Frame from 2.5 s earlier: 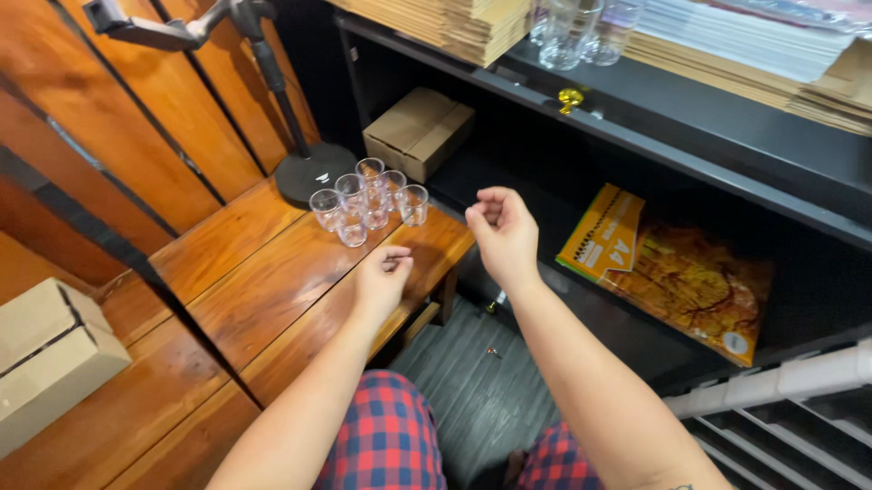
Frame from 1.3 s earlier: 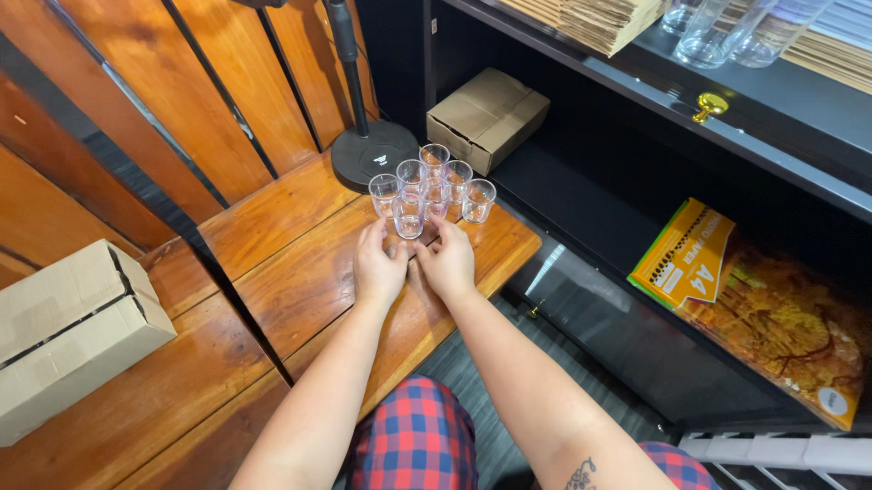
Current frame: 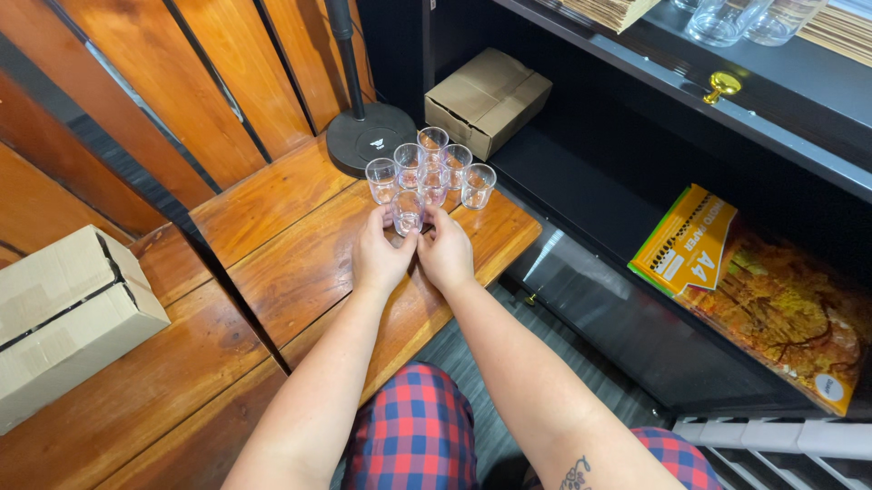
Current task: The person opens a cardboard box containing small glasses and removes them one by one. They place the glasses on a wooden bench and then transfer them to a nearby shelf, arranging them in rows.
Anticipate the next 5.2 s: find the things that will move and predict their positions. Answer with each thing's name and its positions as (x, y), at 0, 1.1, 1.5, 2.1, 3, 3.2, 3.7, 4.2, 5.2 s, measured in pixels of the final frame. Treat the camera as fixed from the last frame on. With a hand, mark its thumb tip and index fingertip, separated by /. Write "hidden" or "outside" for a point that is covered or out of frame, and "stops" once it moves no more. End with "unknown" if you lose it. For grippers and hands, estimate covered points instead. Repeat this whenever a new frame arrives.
small clear glass: (406, 214) (409, 213) (410, 209) (620, 108) (868, 11) (871, 3) (857, 2) (843, 36) (843, 36)
left hand: (417, 235)/(392, 209) (417, 234)/(395, 209) (420, 231)/(400, 205) (638, 145)/(598, 109) outside/(853, 21) outside/(844, 21) (865, 53)/(844, 21) (799, 128)/(819, 69) (426, 230)/(415, 210)
right hand: (416, 234)/(424, 208) (416, 233)/(426, 208) (421, 233)/(428, 207) (626, 151)/(658, 115) (869, 60)/outside (866, 56)/outside (851, 49)/outside outside (470, 276)/(478, 256)

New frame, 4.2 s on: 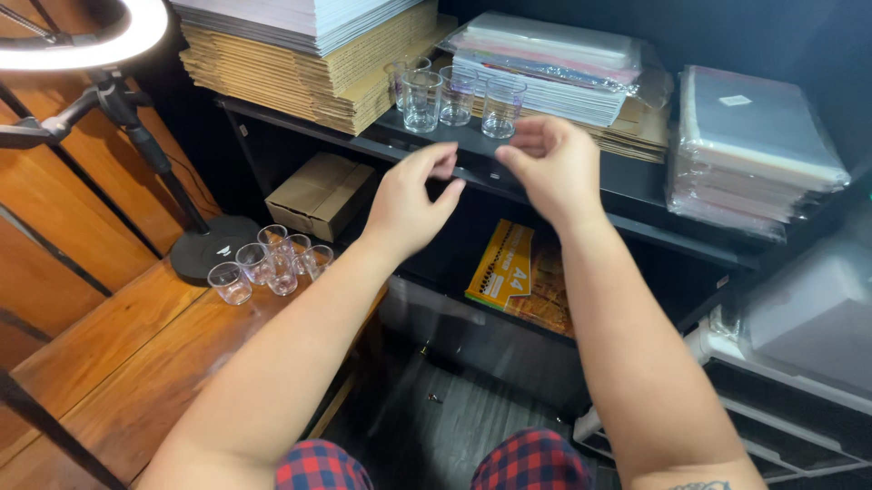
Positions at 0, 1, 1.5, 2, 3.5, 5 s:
small clear glass: (281, 274) (281, 274) (281, 274) (281, 274) (280, 293) (397, 156)
left hand: (459, 185)/(454, 150) (277, 321)/(262, 306) (272, 306)/(254, 289) (268, 314)/(251, 284) (284, 310)/(262, 290) (406, 180)/(371, 152)
right hand: (498, 155)/(517, 126) (325, 350)/(330, 330) (283, 317)/(295, 283) (279, 318)/(289, 279) (281, 313)/(287, 289) (395, 181)/(411, 161)

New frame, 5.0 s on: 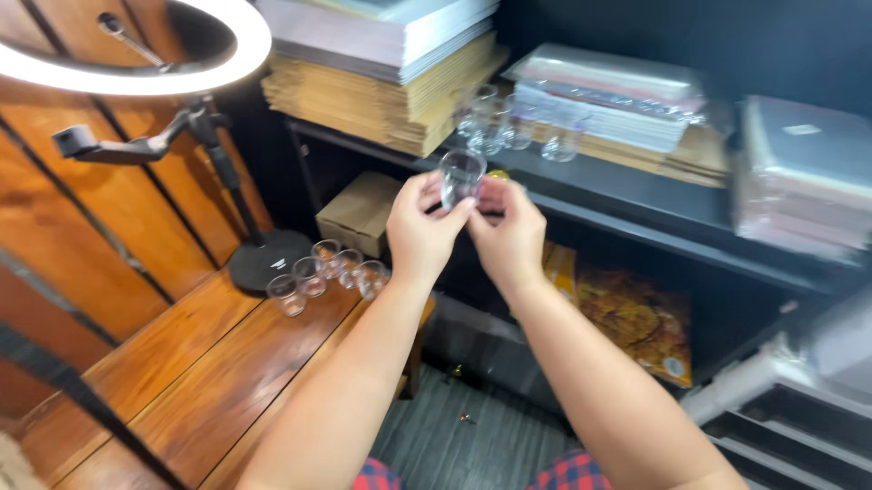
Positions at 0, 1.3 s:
small clear glass: (461, 180) (528, 132)
left hand: (474, 203)/(441, 176) (541, 157)/(509, 142)
right hand: (464, 203)/(480, 185) (542, 170)/(571, 138)

